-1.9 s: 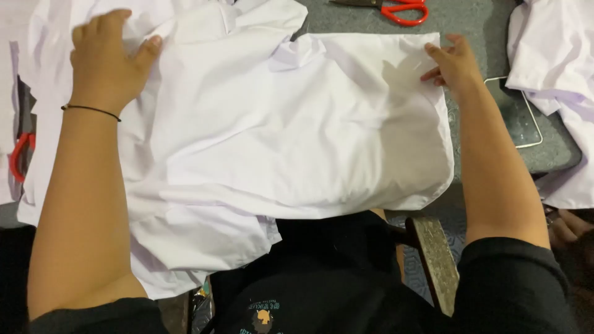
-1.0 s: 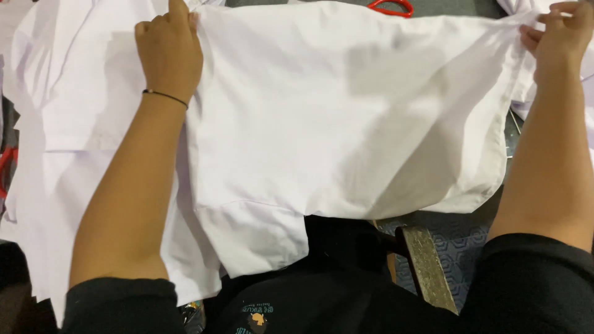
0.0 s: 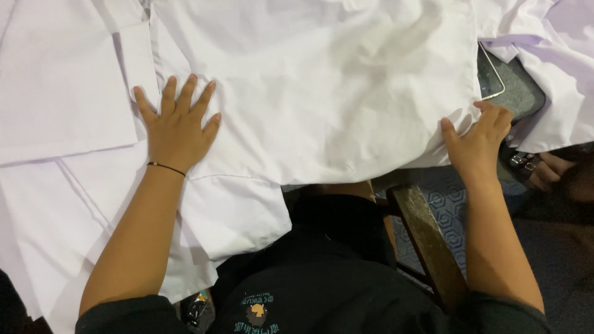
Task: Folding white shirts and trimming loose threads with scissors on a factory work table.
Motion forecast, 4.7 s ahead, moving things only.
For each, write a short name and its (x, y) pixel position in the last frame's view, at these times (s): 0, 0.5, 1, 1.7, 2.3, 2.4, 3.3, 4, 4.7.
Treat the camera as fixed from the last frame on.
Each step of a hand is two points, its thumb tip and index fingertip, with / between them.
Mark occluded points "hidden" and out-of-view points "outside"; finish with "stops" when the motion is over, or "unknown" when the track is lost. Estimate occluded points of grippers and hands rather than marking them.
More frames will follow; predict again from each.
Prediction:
white short-sleeved shirt with badge: (311, 88) (306, 90) (307, 89) (306, 54) (306, 56) (305, 56) (304, 65) (303, 58) (299, 60)
left hand: (217, 115)/(212, 84) (182, 158)/(209, 140) (151, 178)/(178, 156) (148, 114)/(153, 96) (151, 115)/(159, 109) (153, 114)/(160, 109) (164, 107)/(178, 99) (161, 99)/(163, 58) (173, 118)/(172, 117)
right hand: (445, 124)/(476, 106) (460, 140)/(487, 137) (489, 173)/(473, 152) (495, 110)/(495, 134) (474, 101)/(480, 110) (474, 103)/(482, 105) (473, 95)/(487, 104) (473, 94)/(493, 97) (293, 134)/(266, 121)

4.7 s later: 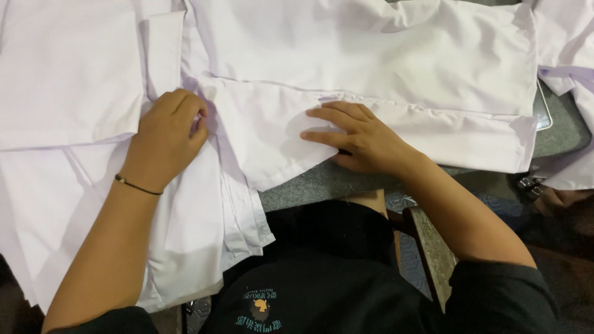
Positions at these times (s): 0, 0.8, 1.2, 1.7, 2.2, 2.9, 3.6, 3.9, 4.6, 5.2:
white short-sleeved shirt with badge: (353, 72) (355, 83) (355, 86) (353, 87) (348, 86) (353, 82) (365, 81) (373, 71) (365, 83) (371, 69)
left hand: (202, 118)/(202, 117) (320, 207)/(325, 156) (303, 193)/(313, 175) (292, 140)/(294, 125) (289, 143)/(283, 126) (299, 189)/(315, 157) (330, 152)/(348, 107) (325, 159)/(337, 116) outside outside
right hand: (330, 151)/(305, 136) (329, 159)/(309, 143) (324, 156)/(305, 141) (314, 138)/(310, 125) (308, 132)/(307, 131) (324, 166)/(315, 140) (299, 36)/(295, 22) (302, 41)/(299, 37) (494, 7)/outside outside

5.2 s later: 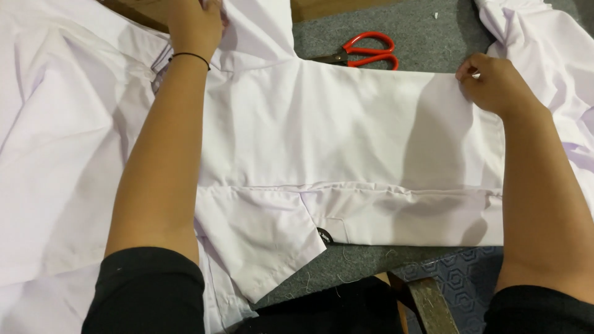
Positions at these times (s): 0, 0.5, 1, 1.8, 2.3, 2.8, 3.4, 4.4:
white short-sleeved shirt with badge: (343, 158) (337, 163) (337, 165) (322, 187) (332, 182) (330, 182) (315, 180) (314, 183)
left hand: outside/(215, 9) (217, 42)/(200, 17) (196, 91)/(216, 56) (177, 226)/(189, 212) (197, 192)/(203, 178) (252, 205)/(249, 175) (218, 167)/(196, 136) (277, 277)/(272, 216)
right hand: (470, 78)/(460, 80) (456, 84)/(469, 93) (460, 89)/(463, 82) (299, 254)/(281, 256) (304, 135)/(306, 134) (298, 141)/(297, 135) (274, 224)/(250, 203) (278, 201)/(271, 200)

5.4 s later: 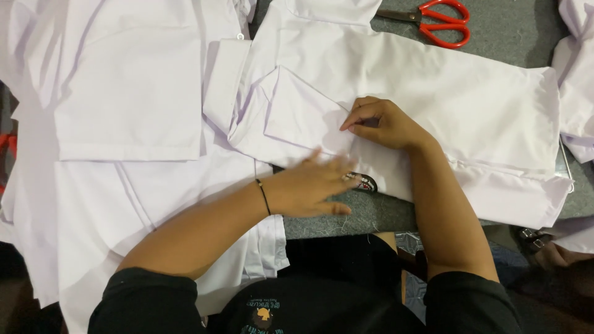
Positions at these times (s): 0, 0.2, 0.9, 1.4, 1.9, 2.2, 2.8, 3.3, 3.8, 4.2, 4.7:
white short-sleeved shirt with badge: (394, 119) (395, 118) (393, 118) (393, 119) (390, 121) (390, 122) (391, 124) (406, 127) (406, 125) (395, 125) (401, 122)
left hand: (353, 215)/(366, 179) (352, 240)/(372, 235) (356, 238)/(375, 215) (348, 226)/(359, 176) (358, 214)/(369, 186) (331, 207)/(346, 165) (248, 150)/(246, 141) (323, 19)/outside (317, 13)/outside (293, 2)/outside outside/(288, 4)
right hand: (349, 131)/(344, 130) (349, 130)/(345, 130) (349, 129)/(344, 128) (345, 139)/(342, 128) (343, 135)/(341, 128) (344, 137)/(340, 128) (405, 165)/(404, 141) (566, 88)/(555, 81) (560, 83)/(548, 64) (556, 83)/(556, 87) (570, 71)/(580, 68)

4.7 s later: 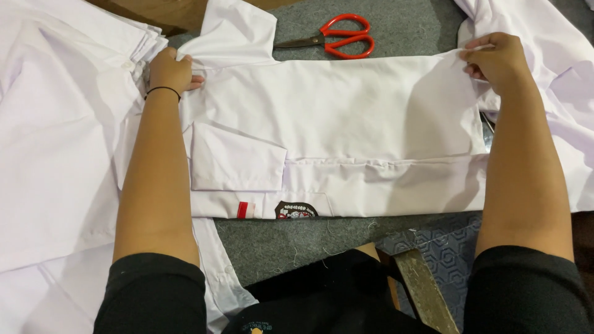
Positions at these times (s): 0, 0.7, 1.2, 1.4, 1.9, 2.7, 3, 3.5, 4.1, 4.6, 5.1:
white short-sleeved shirt with badge: (325, 139) (325, 137) (321, 134) (318, 141) (320, 160) (323, 158) (322, 157) (333, 145) (341, 150) (327, 159) (327, 155)
left hand: (184, 58)/(185, 62) (183, 51)/(181, 58) (176, 56)/(172, 38) (169, 65)/(161, 68) (181, 132)/(162, 142) (197, 94)/(179, 127) (185, 102)/(184, 106) (174, 95)/(179, 92) (219, 91)/(215, 74) (212, 149)/(212, 92) (206, 118)/(219, 103)
right hand: (462, 54)/(469, 49) (467, 52)/(463, 58) (479, 50)/(480, 51) (497, 58)/(497, 64) (470, 123)/(480, 127) (466, 102)/(471, 102) (460, 104)/(465, 97) (498, 89)/(505, 86) (427, 91)/(433, 83) (283, 135)/(292, 87) (294, 128)/(285, 112)

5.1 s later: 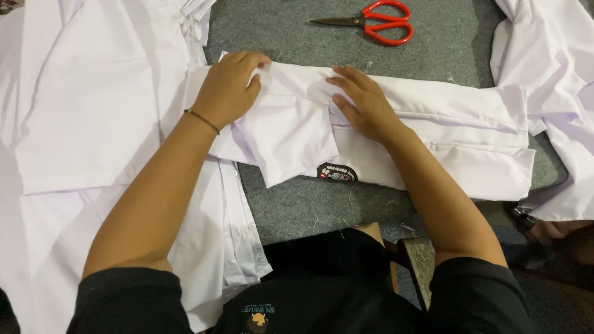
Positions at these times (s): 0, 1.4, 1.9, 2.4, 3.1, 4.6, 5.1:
white short-sleeved shirt with badge: (364, 128) (359, 124) stops
left hand: (254, 77)/(267, 65) (213, 64)/(233, 50) (218, 48)/(229, 46) (221, 32)/(221, 41) (238, 133)/(259, 130) (261, 102)/(257, 75) (247, 108)/(261, 71)
right hand: (336, 98)/(329, 82) (336, 96)/(330, 86) (335, 95)/(330, 84) (332, 99)/(325, 85) (329, 142)/(310, 131) (324, 105)/(327, 90) (324, 109)/(323, 98)

